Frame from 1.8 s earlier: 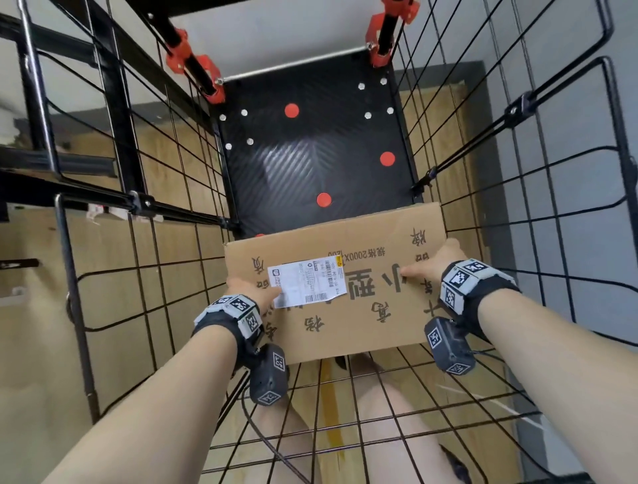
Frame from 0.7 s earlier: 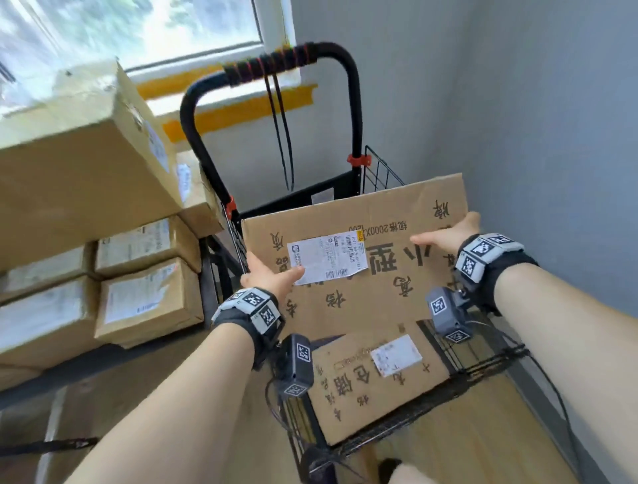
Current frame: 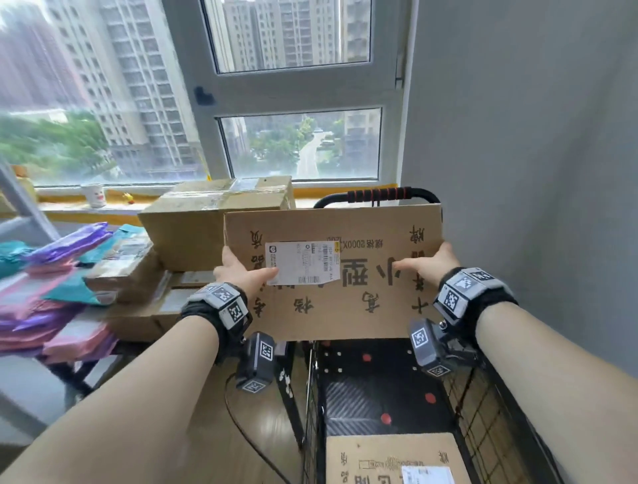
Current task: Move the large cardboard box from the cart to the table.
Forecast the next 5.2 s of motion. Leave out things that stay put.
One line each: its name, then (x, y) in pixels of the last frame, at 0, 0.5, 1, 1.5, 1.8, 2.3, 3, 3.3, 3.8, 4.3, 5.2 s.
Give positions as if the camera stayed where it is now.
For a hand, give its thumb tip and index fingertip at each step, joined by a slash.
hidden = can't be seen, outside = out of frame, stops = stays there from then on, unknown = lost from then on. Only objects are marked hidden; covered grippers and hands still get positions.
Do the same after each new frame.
cardboard box printed 小型: (335, 271) (269, 277) (252, 293) (246, 295) (247, 294) (238, 290) (238, 291) (239, 290) (229, 289) (215, 288) (215, 288)
left hand: (274, 268)/(224, 247) (182, 262)/(144, 246) (167, 270)/(150, 258) (166, 317)/(168, 285) (150, 328)/(146, 294) (143, 319)/(133, 287) (150, 317)/(140, 293) (150, 315)/(141, 290) (166, 318)/(163, 289) (224, 320)/(222, 290) (370, 362)/(359, 337)
right hand: (390, 262)/(436, 243) (291, 264)/(335, 243) (258, 278)/(286, 267) (251, 279)/(280, 269) (251, 300)/(295, 287) (246, 297)/(273, 287) (239, 296)/(269, 289) (241, 295)/(277, 288) (247, 310)/(288, 296) (298, 330)/(338, 307) (455, 379)/(479, 368)

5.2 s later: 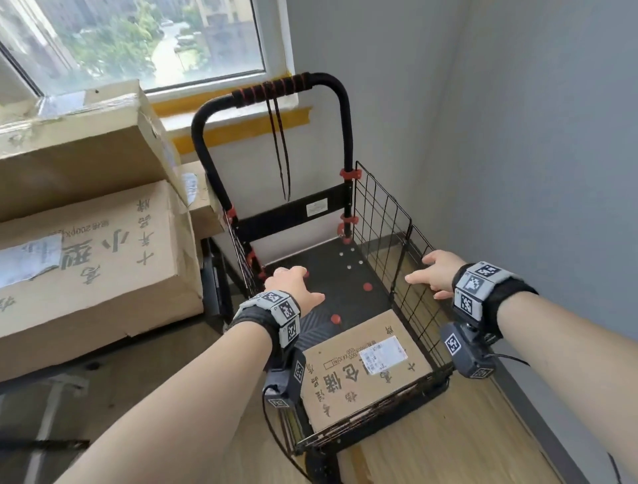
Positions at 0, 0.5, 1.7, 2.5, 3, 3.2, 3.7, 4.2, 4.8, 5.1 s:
cardboard box printed 仓储: (361, 369) (361, 369) (358, 354) (341, 275) (343, 226) (328, 199) (172, 228) outside outside outside
left hand: (323, 292)/(303, 269) (319, 317)/(300, 308) (327, 360)/(292, 362) (314, 282)/(254, 285) (311, 233)/(217, 233) (278, 206)/(158, 209) (78, 252)/outside outside outside outside
right hand: (407, 278)/(423, 258) (381, 285)/(394, 275) (393, 337)/(406, 321) (386, 261)/(423, 226) (405, 202)/(453, 146) (397, 171)/(452, 101) (259, 193)/(299, 99) (59, 231)/(129, 153) (45, 234)/(100, 173) (52, 234)/(104, 189)

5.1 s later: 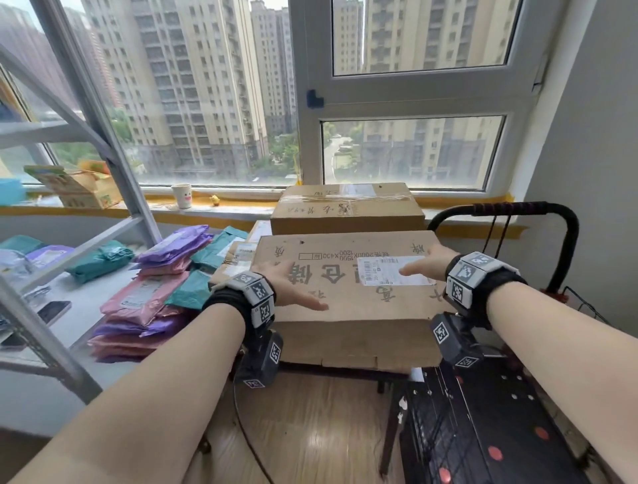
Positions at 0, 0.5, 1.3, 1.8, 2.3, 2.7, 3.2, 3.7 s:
cardboard box printed 仓储: (349, 282) (347, 284) (339, 268) (338, 268) (337, 266) (335, 268) (335, 272) (355, 273)
left hand: (330, 305)/(294, 262) (313, 318)/(283, 266) (296, 296)/(262, 259) (294, 296)/(264, 271) (292, 295)/(266, 270) (297, 296)/(271, 267) (305, 292)/(284, 257) (307, 238)/(298, 212)
right hand: (399, 274)/(421, 253) (407, 291)/(426, 267) (394, 296)/(425, 258) (393, 295)/(421, 265) (393, 291)/(423, 265) (387, 288)/(412, 264) (383, 289)/(404, 267) (398, 234)/(416, 207)

